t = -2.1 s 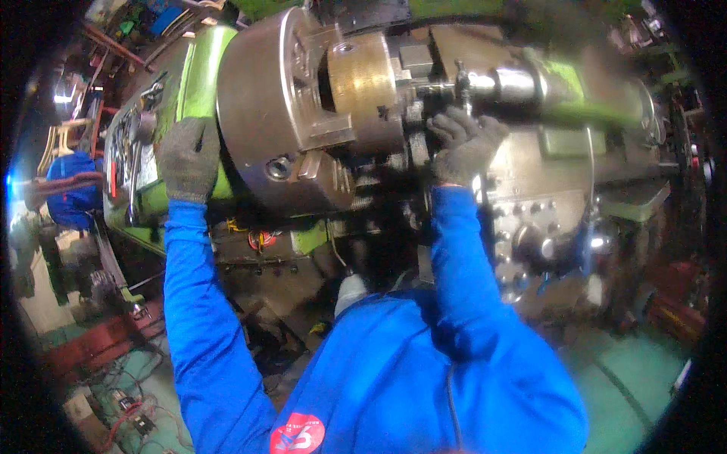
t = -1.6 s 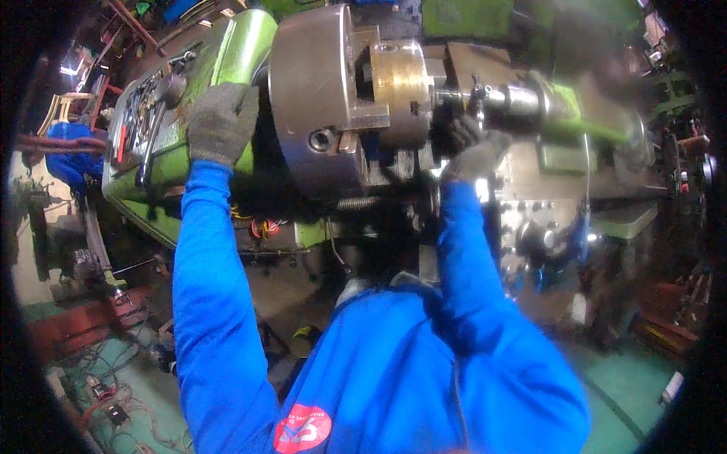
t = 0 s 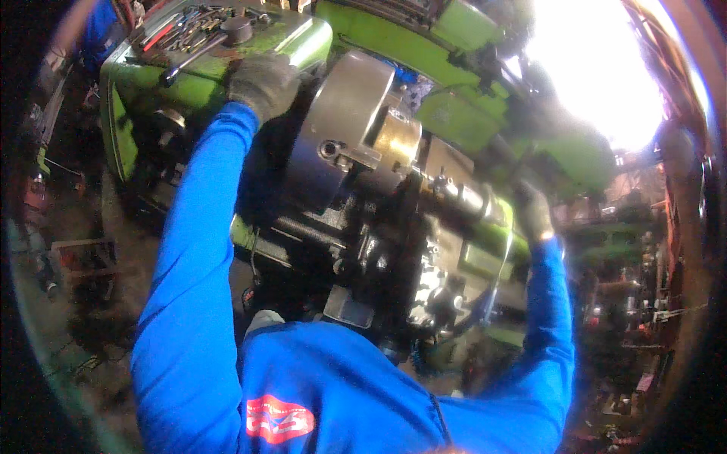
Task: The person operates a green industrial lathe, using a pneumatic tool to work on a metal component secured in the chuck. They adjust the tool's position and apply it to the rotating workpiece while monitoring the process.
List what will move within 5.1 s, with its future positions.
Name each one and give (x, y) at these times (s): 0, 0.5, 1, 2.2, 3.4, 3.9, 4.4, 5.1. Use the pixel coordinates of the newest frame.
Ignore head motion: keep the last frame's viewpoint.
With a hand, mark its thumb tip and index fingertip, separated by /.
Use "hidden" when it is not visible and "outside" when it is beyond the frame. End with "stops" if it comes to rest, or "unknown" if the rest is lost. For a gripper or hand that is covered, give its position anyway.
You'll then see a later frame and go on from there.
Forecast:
left hand: (289, 77)/(284, 75) (278, 78)/(271, 76) (272, 76)/(266, 77) (287, 78)/(276, 76) (282, 77)/(270, 75) (280, 79)/(269, 78) (283, 80)/(271, 80) (286, 77)/(275, 73)
right hand: (508, 191)/(513, 184) (464, 194)/(460, 180) (464, 193)/(462, 181) (464, 200)/(449, 197) (453, 167)/(441, 166) (447, 167)/(438, 164) (462, 165)/(452, 164) (463, 159)/(457, 159)

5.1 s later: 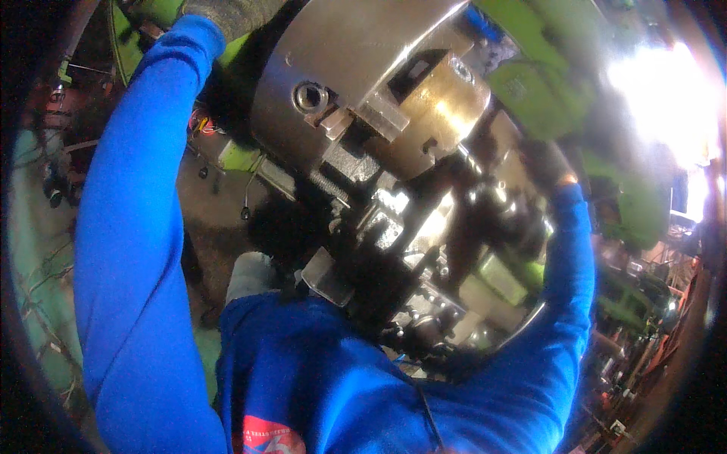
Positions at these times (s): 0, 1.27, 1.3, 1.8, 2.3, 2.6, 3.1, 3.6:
right hand: (523, 150)/(516, 146) (538, 193)/(533, 183) (530, 203)/(525, 192) (452, 208)/(443, 200) (458, 192)/(452, 189) (465, 184)/(456, 184) (453, 183)/(457, 173) (448, 187)/(463, 171)

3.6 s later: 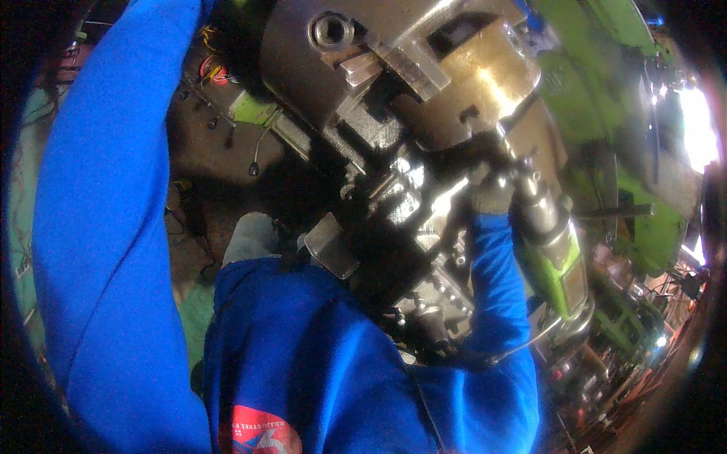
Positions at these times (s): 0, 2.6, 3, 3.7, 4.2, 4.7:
right hand: (474, 168)/(491, 155) (482, 164)/(461, 162) (483, 159)/(463, 162) (472, 165)/(462, 159) (478, 179)/(464, 173) (483, 230)/(481, 200)

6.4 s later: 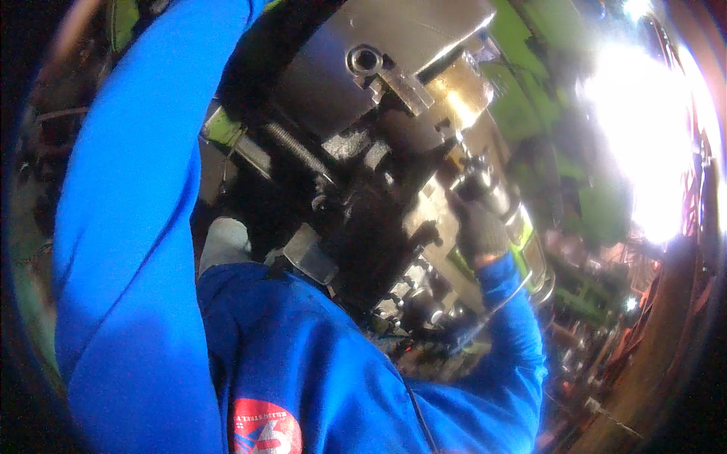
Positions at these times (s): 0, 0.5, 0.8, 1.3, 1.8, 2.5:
right hand: (465, 216)/(449, 193) (456, 219)/(449, 193) (453, 216)/(451, 196) (449, 204)/(451, 199) stops

